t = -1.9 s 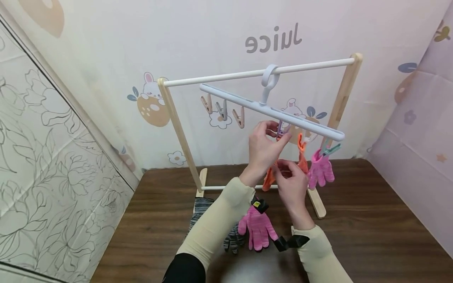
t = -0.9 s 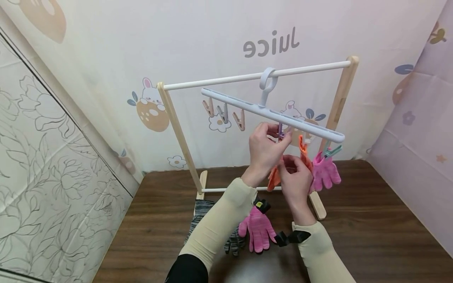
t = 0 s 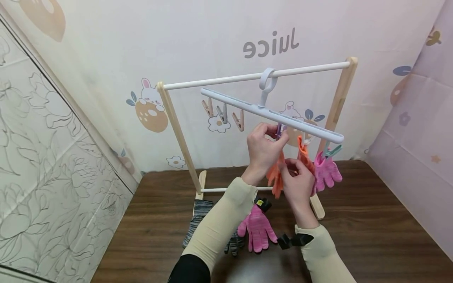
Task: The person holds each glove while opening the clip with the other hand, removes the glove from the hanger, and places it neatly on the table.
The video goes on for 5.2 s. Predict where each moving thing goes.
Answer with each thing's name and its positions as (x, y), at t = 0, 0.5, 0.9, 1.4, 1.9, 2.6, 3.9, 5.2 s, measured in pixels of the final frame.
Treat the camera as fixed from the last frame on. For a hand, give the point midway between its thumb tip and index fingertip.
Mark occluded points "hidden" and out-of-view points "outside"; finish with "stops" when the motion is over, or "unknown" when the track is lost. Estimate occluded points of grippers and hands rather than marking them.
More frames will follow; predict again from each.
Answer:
orange knit glove: (276, 175) (274, 179) (276, 185) (278, 190) (280, 196) (282, 206) (285, 213) (287, 224)
right hand: (291, 161) (293, 166) (293, 171) (294, 177) (295, 182) (294, 190) (296, 194) (296, 208)

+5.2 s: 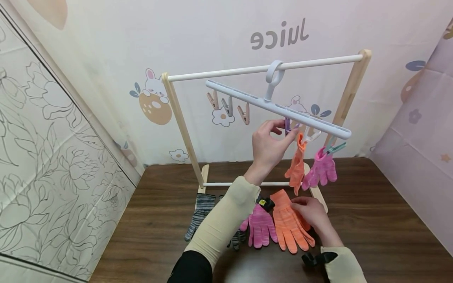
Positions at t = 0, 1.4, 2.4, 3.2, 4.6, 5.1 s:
orange knit glove: (297, 165) (297, 165) (296, 170) (293, 164) (292, 173) (292, 181)
left hand: (301, 127) (300, 127) (300, 128) (297, 128) (316, 134) (317, 136)
right hand: (299, 205) (308, 186) (308, 160) (308, 157) (309, 162) (308, 162)

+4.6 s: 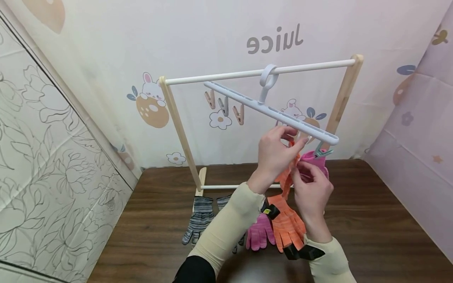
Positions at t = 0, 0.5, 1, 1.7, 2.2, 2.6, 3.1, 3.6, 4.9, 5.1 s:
orange knit glove: (287, 174) (287, 181) (289, 181) (289, 180) (291, 183) (292, 189) (296, 196) (303, 201) (324, 217) (324, 220)
pale blue hanger with clips: (266, 110) (265, 110) (264, 110) (264, 110) (264, 110) (262, 109) (261, 109) (260, 109) stops
right hand: (304, 163) (303, 164) (309, 165) (309, 166) (312, 172) (314, 175) (315, 179) (323, 184) (339, 197) (337, 199)

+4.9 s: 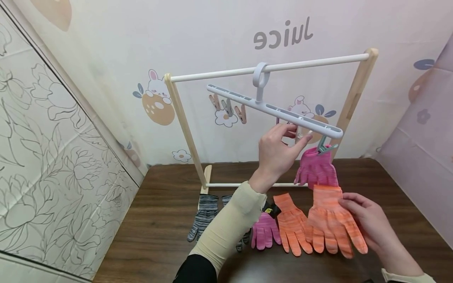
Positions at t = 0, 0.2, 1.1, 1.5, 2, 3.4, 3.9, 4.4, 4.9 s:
orange knit glove: (333, 219) (332, 222) (328, 221) (327, 221) (326, 221) (327, 226) stops
left hand: (314, 133) (314, 133) (311, 133) (312, 134) (310, 135) (307, 137) stops
right hand: (349, 198) (347, 200) (339, 200) (337, 199) (335, 197) (343, 195) (347, 179) (339, 171) (331, 168)

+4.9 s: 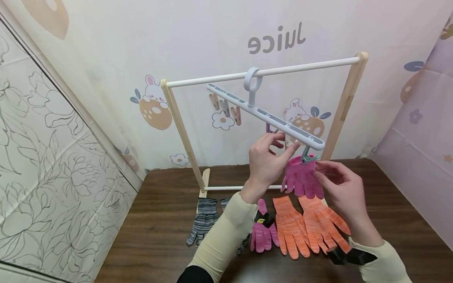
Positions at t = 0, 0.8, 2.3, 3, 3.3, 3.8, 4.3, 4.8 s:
pink knit glove: (303, 177) (300, 179) (305, 187) (304, 190) stops
left hand: (301, 142) (299, 142) (309, 157) (317, 158) (316, 159) (317, 158) (312, 158) (309, 158)
right hand: (326, 169) (320, 168) (321, 175) (319, 176) stops

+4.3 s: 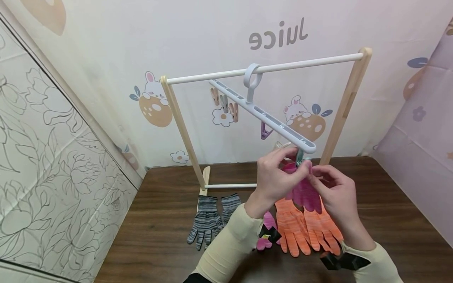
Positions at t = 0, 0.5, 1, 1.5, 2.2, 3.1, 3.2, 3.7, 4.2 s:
pink knit glove: (305, 189) (305, 191) (309, 194) (316, 199) (334, 207) (365, 214) (365, 216) (363, 221) (360, 223)
right hand: (317, 173) (318, 176) (323, 181) (331, 185) (349, 190) (374, 195) (375, 196) (373, 200) (373, 200)

